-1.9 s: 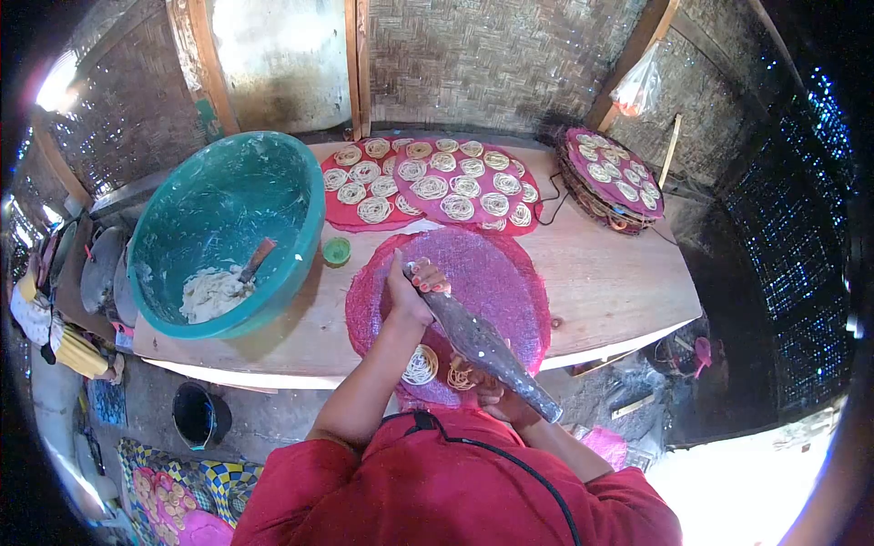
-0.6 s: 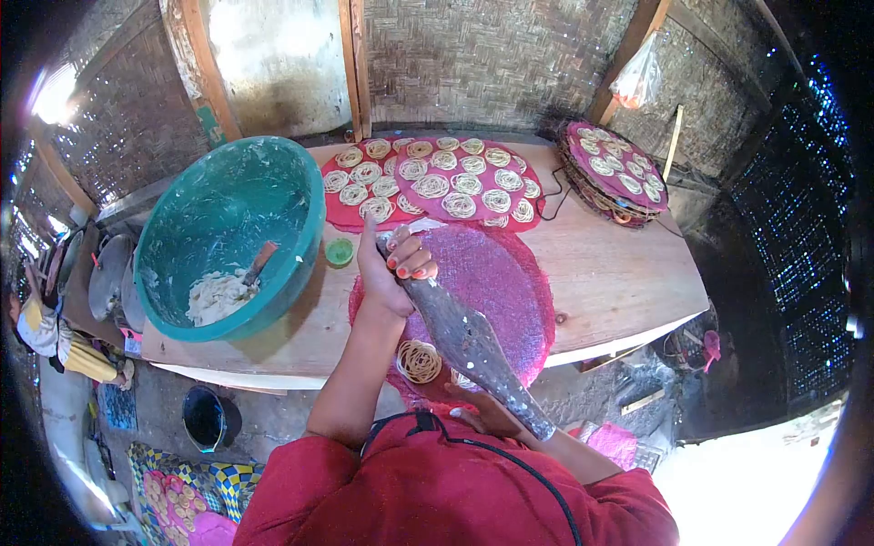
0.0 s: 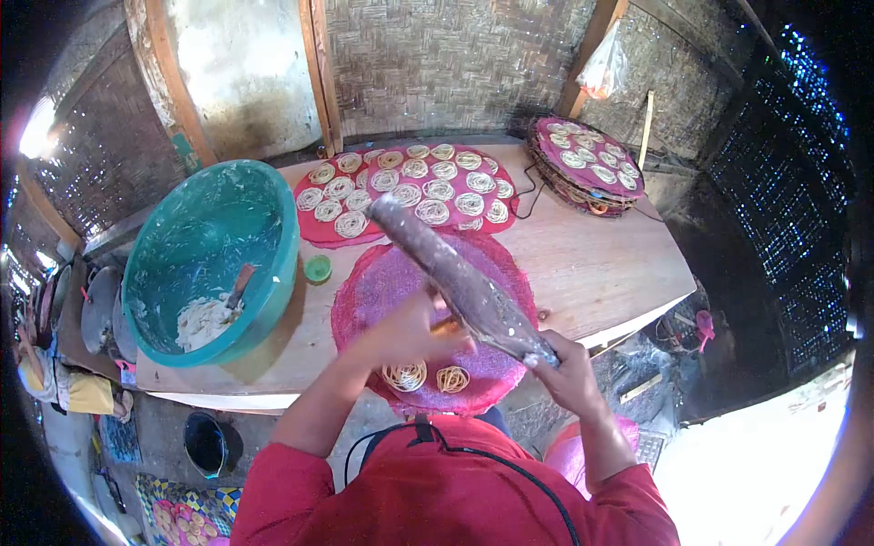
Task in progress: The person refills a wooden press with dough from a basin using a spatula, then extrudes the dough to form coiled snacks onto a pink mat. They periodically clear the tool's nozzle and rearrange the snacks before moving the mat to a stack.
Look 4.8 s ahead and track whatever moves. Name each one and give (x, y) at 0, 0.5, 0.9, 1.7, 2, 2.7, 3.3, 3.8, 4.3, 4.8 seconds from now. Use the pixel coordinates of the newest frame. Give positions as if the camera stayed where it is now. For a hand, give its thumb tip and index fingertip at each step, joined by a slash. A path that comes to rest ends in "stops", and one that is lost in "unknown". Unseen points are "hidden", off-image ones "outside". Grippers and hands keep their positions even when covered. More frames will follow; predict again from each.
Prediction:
wooden press barrel with brass nozzle: (451, 325) (487, 359) (489, 326) (350, 332) (403, 371) (261, 366) (175, 488) (97, 402) (103, 323) (101, 323)
wooden press plunger: (467, 289) (463, 364) (442, 346) (549, 291) (556, 297) (396, 286) (269, 412) (185, 416) (150, 384) (134, 376)
wooden-handled spatula: (238, 289) (238, 289) (238, 289) (238, 289) (238, 289) (238, 289) (238, 289) (238, 289) (222, 311) (208, 316)
small dough coil: (452, 378) (452, 378) (452, 378) (452, 378) (452, 378) (452, 378) (447, 386) (275, 312) hidden hidden
left hand: (462, 314)/(470, 284) (502, 387)/(487, 395) (493, 379)/(494, 375) (391, 333)/(380, 314) (413, 336)/(412, 309) (295, 315)/(257, 294) (203, 452)/(166, 431) (121, 403)/(112, 368) (109, 320)/(115, 314) (103, 322)/(113, 314)
right hand: (520, 359)/(523, 340) (518, 296)/(508, 307) (437, 379)/(395, 317) (650, 250)/(643, 241) (649, 261)/(640, 255) (460, 321)/(447, 314) (457, 389)/(456, 380) (272, 310)/(268, 302) (224, 299)/(232, 298) (210, 310)/(208, 308)

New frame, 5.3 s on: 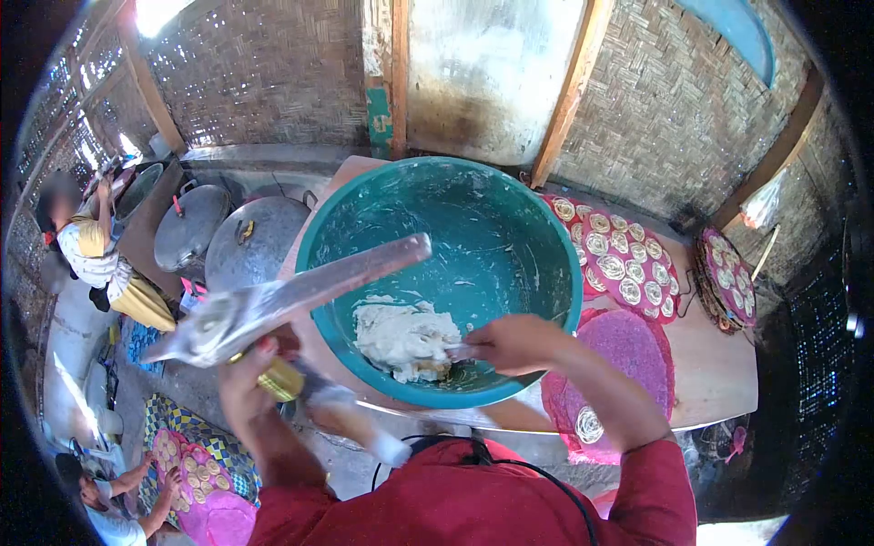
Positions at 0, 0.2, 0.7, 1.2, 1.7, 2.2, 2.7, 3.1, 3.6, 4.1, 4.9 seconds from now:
wooden press barrel with brass nozzle: (232, 325) (241, 286) (478, 292) (477, 273) (461, 246) (441, 234) (438, 242) (331, 221) (52, 376) (528, 323) (667, 454)
wooden press plunger: (335, 407) (327, 371) (312, 259) (321, 272) (309, 304) (300, 289) (292, 275) (279, 301) (261, 341) (645, 424) (736, 431)
wooden-handled spatula: (457, 352) (512, 331) (574, 293) (609, 333) (605, 318) (628, 262) (531, 261) (471, 309) (464, 335) stops
left hand: (269, 339)/(263, 303) (281, 312)/(248, 264) (489, 288)/(487, 243) (492, 260)/(483, 235) (471, 221)/(475, 217) (479, 225)/(471, 212) (434, 203)/(426, 177) (320, 203)/(308, 169) unknown
right hand: (475, 350)/(467, 343) (571, 341)/(549, 323) (625, 333)/(619, 297) (687, 400)/(692, 360) (681, 395)/(688, 353) (664, 369)/(673, 335) (578, 349)/(578, 300) (541, 370)/(519, 334) (496, 320)/(476, 297) (686, 402)/(646, 386) (721, 462)/(749, 416)

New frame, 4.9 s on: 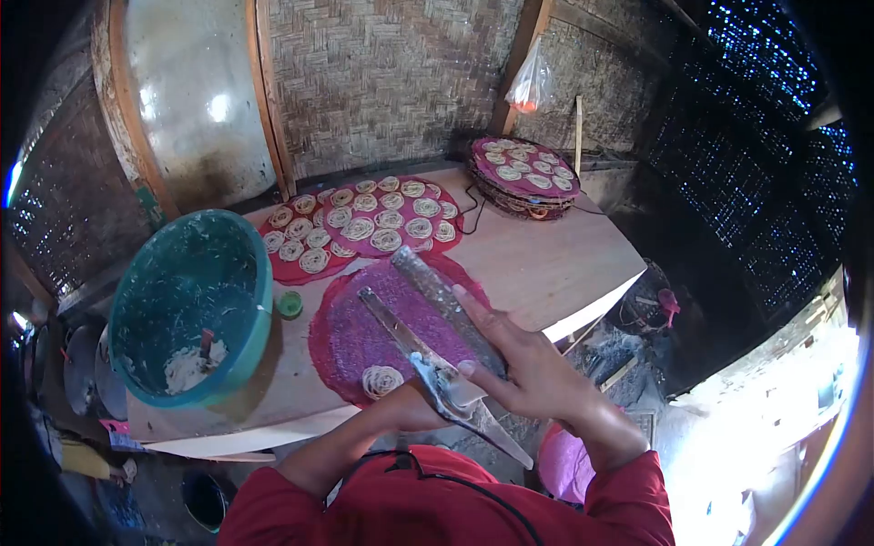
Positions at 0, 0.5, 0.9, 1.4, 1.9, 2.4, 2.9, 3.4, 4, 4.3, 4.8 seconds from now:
wooden press barrel with brass nozzle: (440, 382) (470, 372) (476, 362) (435, 351) (428, 341) (435, 341) (423, 337) (438, 327) (469, 322) (479, 329) (471, 326)
wooden press plunger: (457, 321) (516, 343) (537, 324) (454, 325) (456, 323) (456, 320) (441, 328) (462, 306) (488, 304) (498, 311) (487, 313)
left hand: (468, 412)/(469, 395) (480, 399)/(486, 354) (400, 203)/(469, 192) (374, 259)/(408, 261) (367, 241)/(401, 249) (361, 237)/(402, 246) (360, 250)/(382, 262) (365, 223)/(402, 231) (410, 224)/(437, 236) (423, 234)/(447, 244) (413, 230)/(440, 241)
right hand: (468, 370)/(467, 291) (570, 384)/(511, 402) (592, 361)/(514, 399) (494, 341)/(473, 376) (496, 345)/(478, 369) (500, 345)/(487, 380) (477, 350)/(472, 378) (506, 327)/(484, 364) (525, 318)/(515, 364) (536, 324)/(529, 368) (527, 327)/(518, 367)

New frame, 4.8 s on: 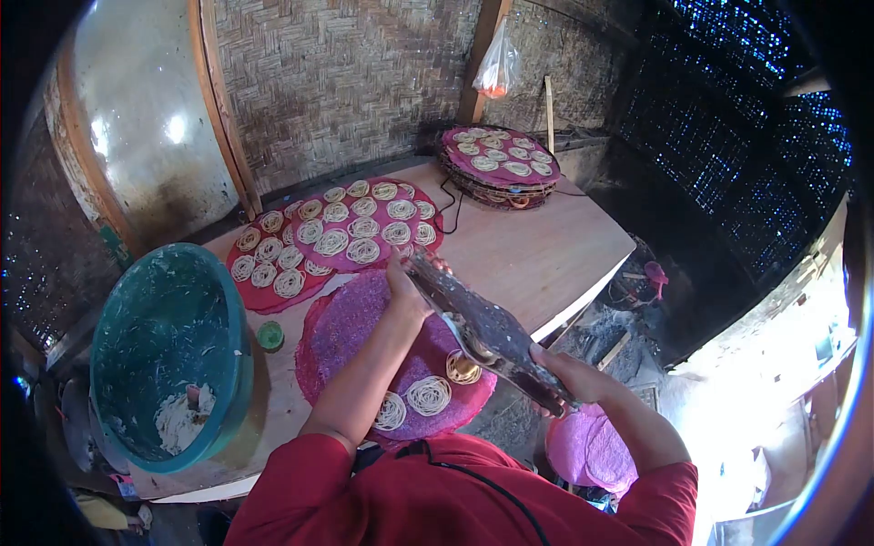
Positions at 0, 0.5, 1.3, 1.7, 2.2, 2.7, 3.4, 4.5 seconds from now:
wooden press barrel with brass nozzle: (472, 344) (464, 340) (457, 300) (464, 302) (455, 306) (443, 298) (434, 281) (423, 275)
wooden press plunger: (489, 328) (479, 324) (469, 281) (477, 286) (466, 289) (452, 283) (443, 264) (432, 262)
left hand: (393, 241)/(425, 251) (399, 242)/(420, 257) (380, 207)/(407, 220) (385, 211)/(410, 219) (375, 210)/(398, 223) (368, 217)/(387, 228) (353, 203)/(371, 217) (339, 196)/(356, 213)
right hand: (537, 341)/(529, 382) (517, 344)/(516, 376) (504, 293)/(503, 336) (515, 294)/(519, 340) (505, 294)/(508, 341) (484, 290)/(489, 329) (471, 260)/(482, 302) (462, 258)/(480, 302)

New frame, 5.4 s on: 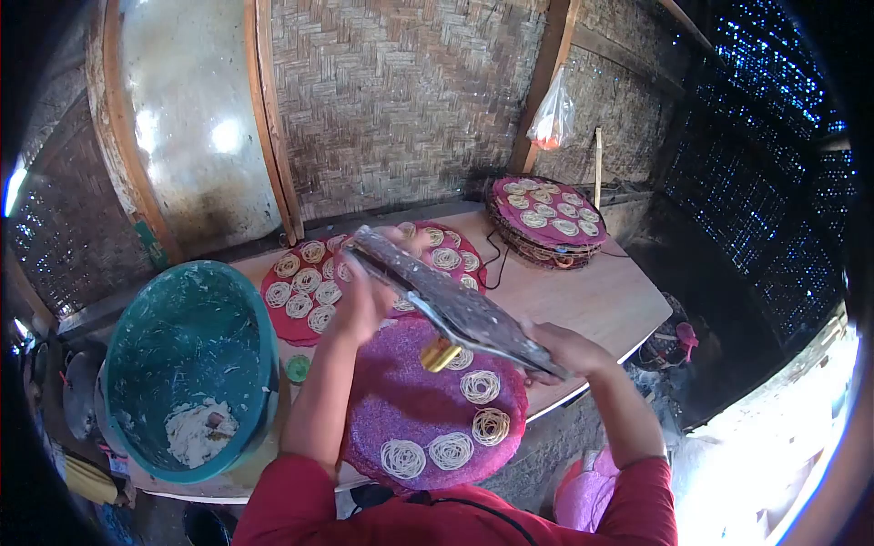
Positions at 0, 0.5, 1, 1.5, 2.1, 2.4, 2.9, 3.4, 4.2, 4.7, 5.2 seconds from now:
wooden press barrel with brass nozzle: (453, 334) (508, 445) (497, 423) (256, 391) (56, 302) (52, 326) (32, 315) (76, 299) (106, 292) (113, 314) (87, 299)
wooden press plunger: (464, 308) (477, 434) (514, 479) (481, 324) (92, 327) (78, 329) (61, 297) (61, 313) (61, 337) (64, 337) hidden
wooden-handled spatula: (214, 422) (214, 422) (214, 422) (210, 426) (204, 430) (176, 424) (222, 417) (168, 399) (95, 333) (92, 329) (66, 255)
left hand: (355, 238)/(404, 236) (523, 465)/(523, 466) (496, 413)/(501, 424) (276, 396)/(272, 367) (73, 295)/(69, 282) (69, 318)/(58, 301) (45, 300)/(39, 284) (78, 282)/(67, 268) (106, 281)/(101, 277) (105, 284)/(101, 282) (69, 264)/(74, 272)
right hand: (527, 316)/(524, 365) (522, 373)/(525, 384) (501, 483)/(476, 469) (536, 205)/(540, 205) (198, 421)/(208, 417) (182, 410)/(191, 408) (224, 415)/(230, 410) (170, 397)/(178, 386) (131, 385)/(106, 342) (112, 352)/(96, 317) (110, 315)/(71, 271)

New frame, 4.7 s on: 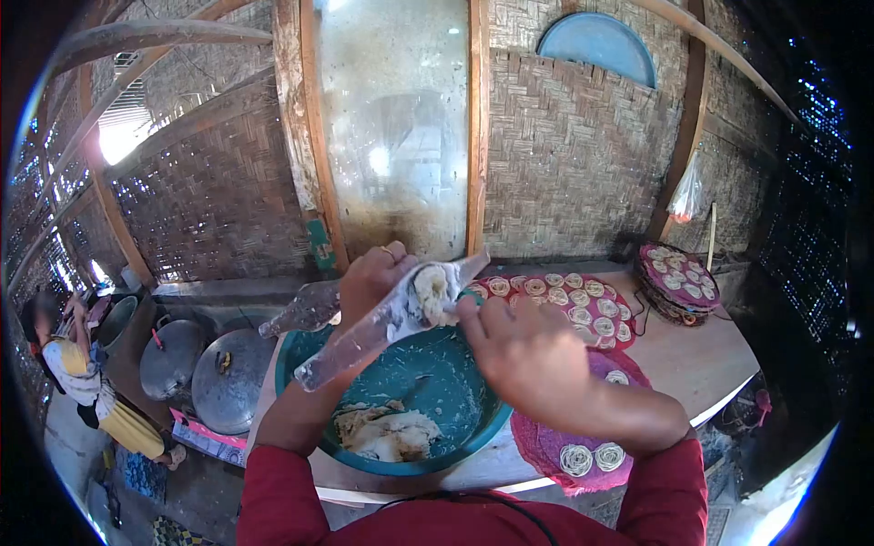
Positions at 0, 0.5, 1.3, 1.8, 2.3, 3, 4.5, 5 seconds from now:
wooden press barrel with brass nozzle: (417, 300) (399, 279) (364, 237) (182, 248) (319, 298) (527, 435) (613, 345) (611, 338)
wooden press plunger: (307, 308) hidden hidden (319, 298) (441, 410) (644, 410) (625, 326) (621, 318)
wooden-handled spatula: (456, 308) (429, 230) (399, 331) (421, 418) (433, 413) (451, 405) stops
left hand: (414, 270)/(407, 267) (373, 237)/(384, 247) (388, 227)/(381, 219) (202, 215)/(204, 225) (342, 286)/(351, 290) (545, 452)/(544, 421) (596, 278)/(570, 281) (590, 269)/(574, 271)
right hand: (501, 331)/(486, 298) (481, 300)/(464, 249) (475, 378)/(442, 332) (421, 391)/(422, 384) (478, 362)/(394, 388) (631, 449)/(656, 369) (649, 346)/(636, 364) (644, 341)/(637, 360)

